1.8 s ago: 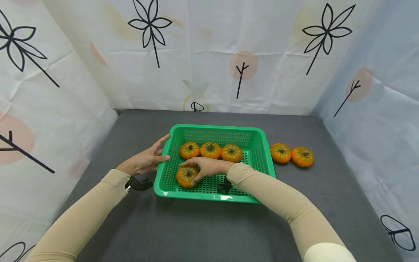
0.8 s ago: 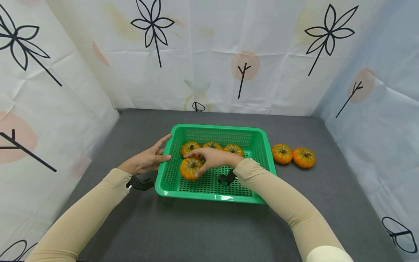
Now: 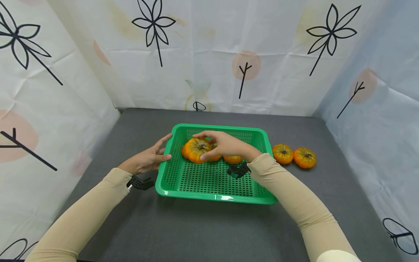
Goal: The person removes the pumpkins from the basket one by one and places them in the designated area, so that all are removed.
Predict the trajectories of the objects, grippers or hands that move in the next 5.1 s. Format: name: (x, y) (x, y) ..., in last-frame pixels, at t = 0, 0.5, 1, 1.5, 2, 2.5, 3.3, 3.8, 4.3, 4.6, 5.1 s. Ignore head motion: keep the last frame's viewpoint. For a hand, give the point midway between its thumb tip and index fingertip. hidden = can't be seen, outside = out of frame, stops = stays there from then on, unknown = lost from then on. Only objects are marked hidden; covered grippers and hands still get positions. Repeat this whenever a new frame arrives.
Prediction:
small orange pumpkin: (198, 151) (216, 138) (243, 128) (270, 126) (290, 133) (306, 141) (325, 153) (332, 159) (330, 164) stops
right hand: (195, 148) (215, 136) (243, 126) (272, 124) (293, 130) (310, 137) (328, 148) (335, 154) (334, 159) stops

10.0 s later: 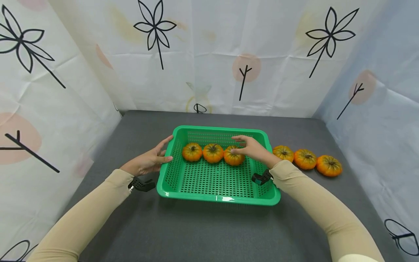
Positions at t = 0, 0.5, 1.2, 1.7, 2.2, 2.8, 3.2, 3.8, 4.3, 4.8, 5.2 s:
small orange pumpkin: (234, 156) (234, 156) (234, 155) (235, 154) (238, 143) (254, 135) (268, 135) (287, 144) (294, 162) (290, 174) (289, 175)
right hand: (230, 145) (229, 151) (229, 157) (229, 154) (234, 143) (251, 134) (264, 133) (286, 142) (290, 160) (286, 173) (284, 175)

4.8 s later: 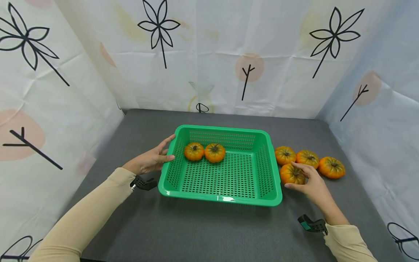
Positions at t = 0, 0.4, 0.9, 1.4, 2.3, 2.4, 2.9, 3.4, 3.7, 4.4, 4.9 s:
right hand: (288, 174) (286, 176) (285, 177) (284, 178) (284, 177) (285, 178) (284, 177) (286, 174) (292, 165) (275, 134) (237, 132)

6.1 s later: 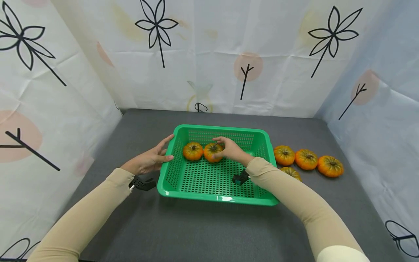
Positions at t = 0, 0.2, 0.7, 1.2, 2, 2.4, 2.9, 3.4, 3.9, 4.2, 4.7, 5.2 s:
small orange pumpkin: (213, 153) (213, 153) (213, 154) (214, 154) (221, 146) (229, 140) (247, 136) (267, 136) (285, 144) (295, 151) (306, 162) (315, 172)
right hand: (211, 148) (209, 150) (209, 152) (210, 152) (217, 144) (226, 138) (244, 133) (264, 133) (282, 140) (292, 146) (303, 156) (314, 168)

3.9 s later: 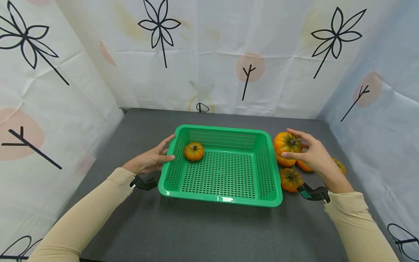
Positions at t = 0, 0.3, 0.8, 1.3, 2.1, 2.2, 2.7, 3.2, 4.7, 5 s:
small orange pumpkin: (287, 145) (297, 152) (308, 163) (317, 173) (315, 181) (315, 182) (314, 182) hidden (314, 183) (314, 183)
right hand: (284, 141) (293, 147) (305, 158) (316, 169) (314, 177) stops

